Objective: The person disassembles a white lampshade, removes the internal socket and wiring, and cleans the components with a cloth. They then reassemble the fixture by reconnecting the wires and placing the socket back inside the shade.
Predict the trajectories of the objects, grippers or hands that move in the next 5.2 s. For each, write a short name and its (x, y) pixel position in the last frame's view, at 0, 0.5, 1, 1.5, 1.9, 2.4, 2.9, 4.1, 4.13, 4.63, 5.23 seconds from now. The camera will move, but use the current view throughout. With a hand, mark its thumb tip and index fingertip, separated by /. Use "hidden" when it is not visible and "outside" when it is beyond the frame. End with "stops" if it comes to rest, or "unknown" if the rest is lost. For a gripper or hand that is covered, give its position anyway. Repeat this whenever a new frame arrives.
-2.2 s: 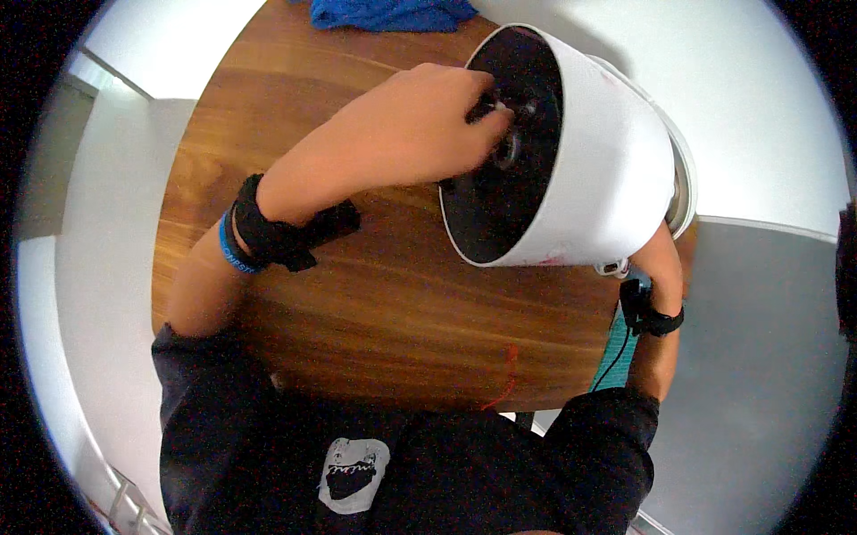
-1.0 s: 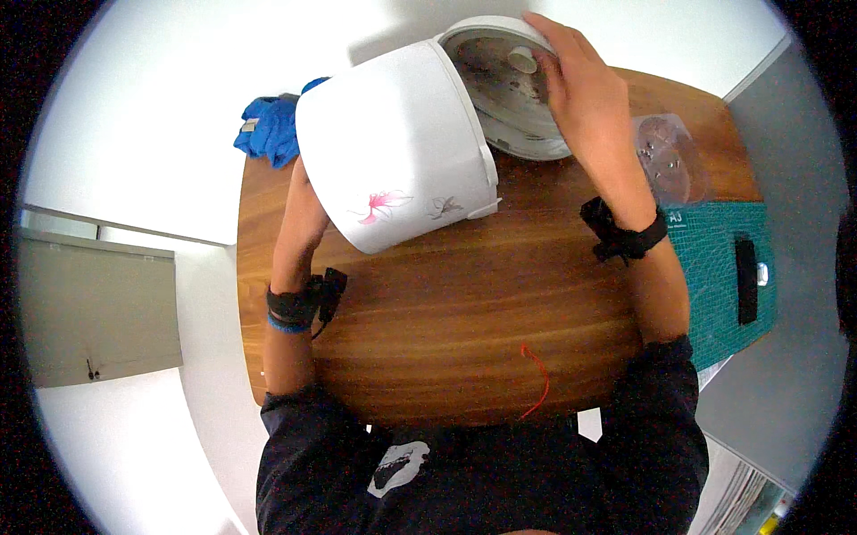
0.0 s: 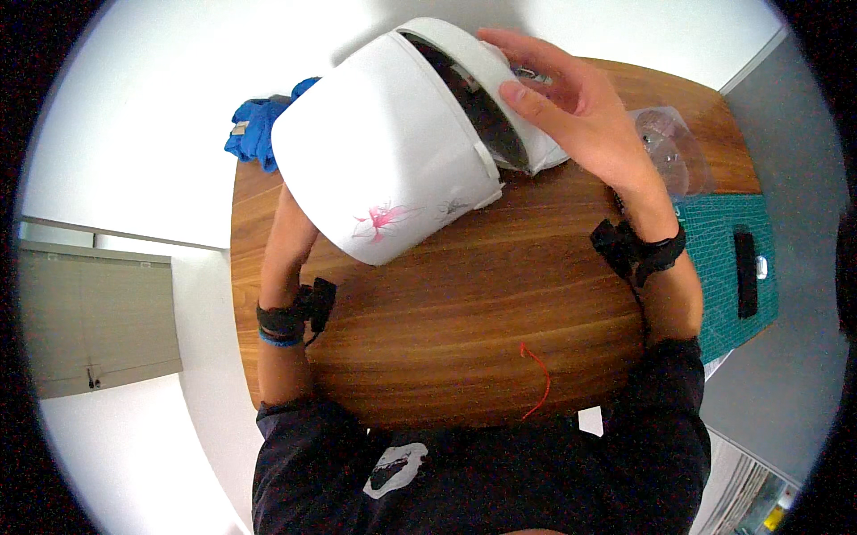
white floral rice cooker body with hinged lid: (391, 144) (393, 147) (376, 154) (378, 153) (379, 153) (329, 168) (341, 176) (377, 139) (378, 139) (378, 139) (380, 131)
left hand: (334, 167)/(335, 151) (327, 167)/(329, 156) (308, 165)/(310, 153) (316, 168)/(309, 148) (315, 172)/(307, 156) (255, 215)/(249, 198) (267, 193)/(264, 175) (354, 190)/(359, 198) (357, 192)/(362, 200) (378, 193)/(369, 204) (388, 199)/(377, 213)
right hand: (503, 91)/(482, 36) (526, 110)/(495, 69) (532, 141)/(523, 124) (521, 185)/(506, 127) (499, 181)/(503, 114) (444, 228)/(451, 142) (432, 222)/(442, 162) (454, 189)/(449, 80) (454, 184)/(448, 79) (458, 154)/(445, 85) (449, 207)/(446, 183)

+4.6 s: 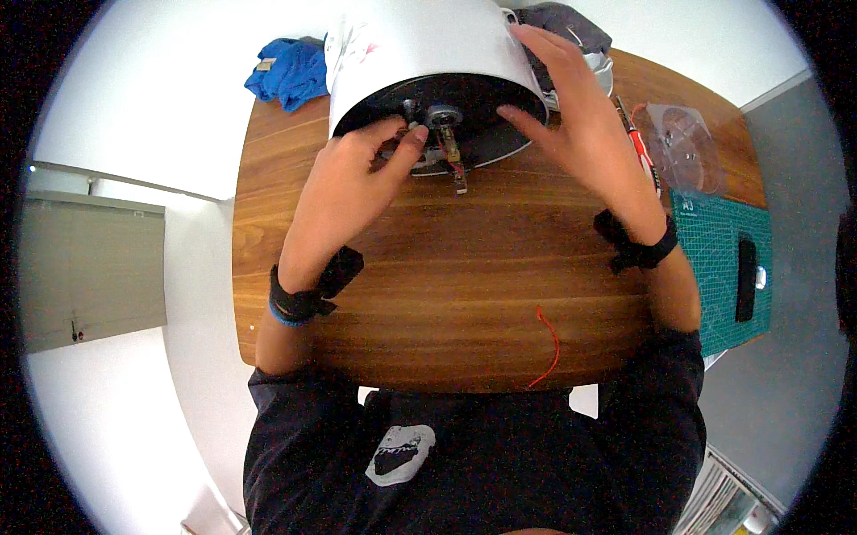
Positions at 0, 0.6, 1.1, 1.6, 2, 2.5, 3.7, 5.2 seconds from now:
white floral rice cooker body with hinged lid: (431, 78) (429, 72) (431, 69) (436, 65) (403, 58) (387, 69) (386, 45) (370, 62)
white plastic switch panel with blue wire: hidden hidden hidden hidden hidden (417, 133) (427, 147) (528, 164)
left hand: (421, 134)/(405, 147) (432, 141)/(413, 156) (462, 182)/(447, 181) (455, 185)/(459, 174) (409, 163)/(431, 144) (369, 161)/(377, 157) (401, 120)/(406, 121) (461, 131)/(485, 98)
right hand: (510, 108)/(516, 36) (489, 161)/(489, 137) (477, 158)/(477, 123) (489, 142)/(491, 117) (463, 114)/(461, 94) (442, 114)/(446, 96) (429, 135)/(434, 120) (535, 149)/(520, 120)

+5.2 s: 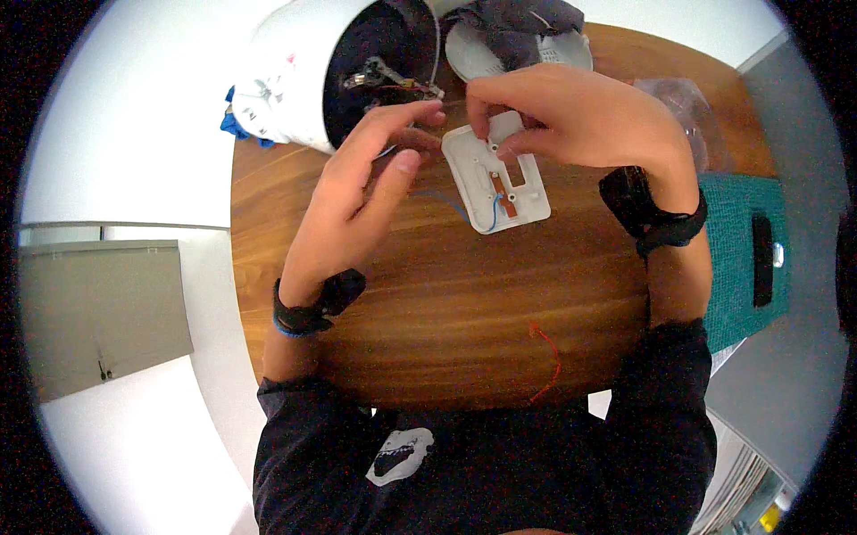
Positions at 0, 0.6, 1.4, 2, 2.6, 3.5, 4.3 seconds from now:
white plastic switch panel with blue wire: (495, 174) (477, 172) (452, 155) (450, 165) (455, 164) (448, 167) (442, 173)
dark gray cloth: (522, 24) (522, 24) (522, 24) (495, 32) (512, 24) outside (461, 116)
left hand: (415, 153)/(436, 110) (402, 126)/(499, 161) (400, 115)/(474, 114) (405, 126)/(476, 121) (411, 122)/(484, 122) (410, 117)/(486, 119) (412, 122)/(482, 140)
right hand: (506, 154)/(484, 125) (471, 137)/(460, 126) (520, 64)/(496, 45) (514, 65)/(510, 46) (539, 30)/(552, 6) outside (510, 119)/(491, 72)

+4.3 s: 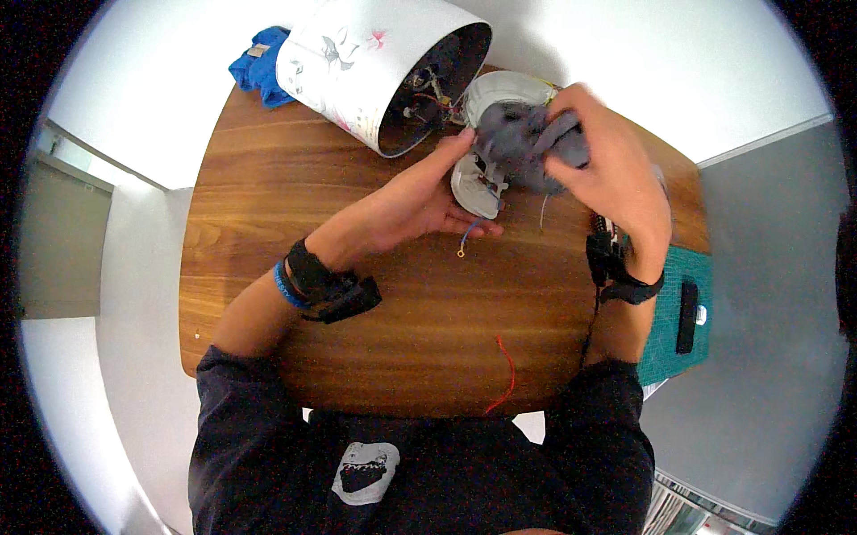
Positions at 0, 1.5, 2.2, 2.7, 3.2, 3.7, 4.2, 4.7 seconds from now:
white plastic switch panel with blue wire: (475, 185) (449, 156) (445, 133) (449, 167) (448, 182) (439, 186) (448, 176) (457, 166)
dark gray cloth: (526, 144) (494, 199) (501, 170) (528, 187) (517, 205) (523, 203) stops
left hand: (462, 132)/(504, 168) (459, 202)/(485, 160) (456, 160)/(475, 142) (442, 112)/(489, 139) (451, 137)/(491, 158) (448, 131)/(479, 151) (450, 131)/(477, 147) (458, 149)/(480, 169)
right hand: (547, 160)/(551, 120) (533, 166)/(518, 147) (503, 198)/(493, 106) (553, 166)/(533, 140) (518, 202)/(495, 171) (511, 194)/(496, 173) (517, 183)/(493, 151) (520, 196)/(502, 166)

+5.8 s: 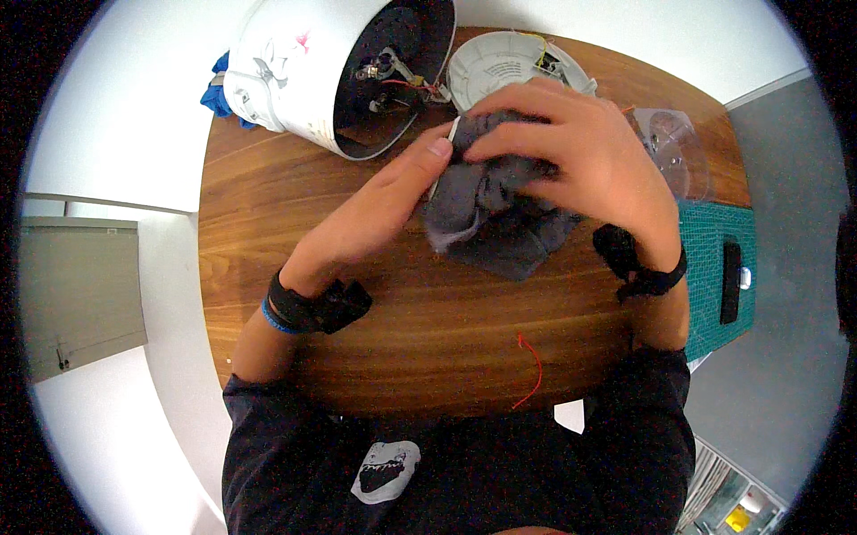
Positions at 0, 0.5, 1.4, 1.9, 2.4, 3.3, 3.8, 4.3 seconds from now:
white plastic switch panel with blue wire: (443, 155) (435, 148) (436, 133) (439, 131) (440, 132) (432, 135) (460, 144) (455, 141)
dark gray cloth: (495, 203) (494, 202) (519, 197) (515, 197) (518, 215) (539, 226) (530, 216) (533, 209)
left hand: (443, 134)/(475, 131) (423, 124)/(461, 121) (399, 102)/(447, 93) (403, 102)/(446, 85) (411, 111)/(438, 85) (427, 160)/(404, 90) (465, 203)/(437, 93) (456, 185)/(445, 92)
right hand: (515, 179)/(488, 151) (521, 171)/(493, 143) (547, 165)/(520, 141) (544, 172)/(518, 143) (506, 184)/(518, 142) (523, 172)/(528, 151) (517, 117)/(515, 107) (520, 135)/(525, 115)

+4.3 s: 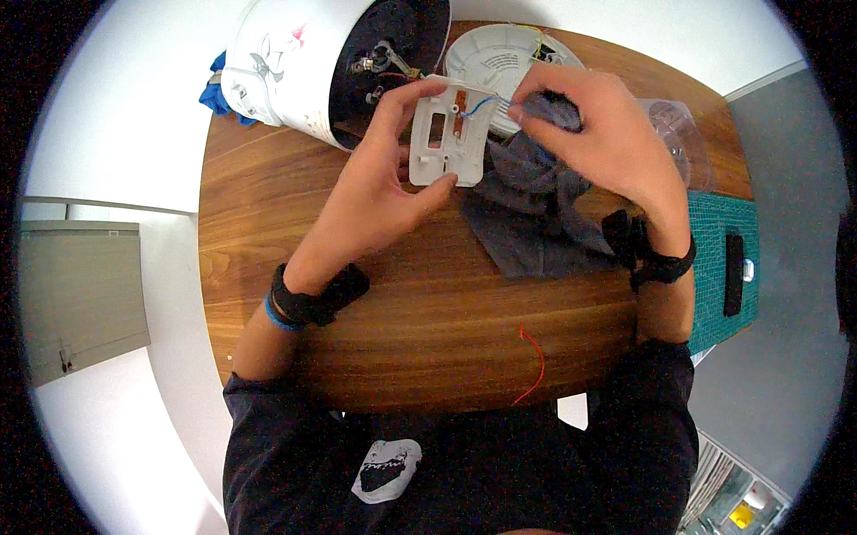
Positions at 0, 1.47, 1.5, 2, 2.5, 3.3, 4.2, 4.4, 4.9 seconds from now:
white plastic switch panel with blue wire: (451, 131) (448, 147) (448, 147) (460, 154) (438, 140) (421, 142) (415, 136) (411, 133) (420, 152)
dark gray cloth: (532, 198) (515, 194) (518, 194) (527, 192) (530, 193) (509, 186) (512, 196) (520, 193) (504, 194)
left hand: (453, 175)/(441, 83) (455, 167)/(436, 87) (456, 169)/(436, 86) (466, 202)/(459, 93) (412, 209)/(455, 78) (410, 224)/(412, 67) (406, 212)/(409, 66) (399, 205)/(414, 70) (397, 222)/(427, 88)
right hand: (516, 124)/(521, 104) (493, 137)/(466, 76) (498, 140)/(469, 83) (528, 141)/(492, 86) (535, 160)/(504, 107) (500, 195)/(471, 115) (511, 192)/(483, 130) (524, 181)/(493, 121) (512, 179)/(470, 124)

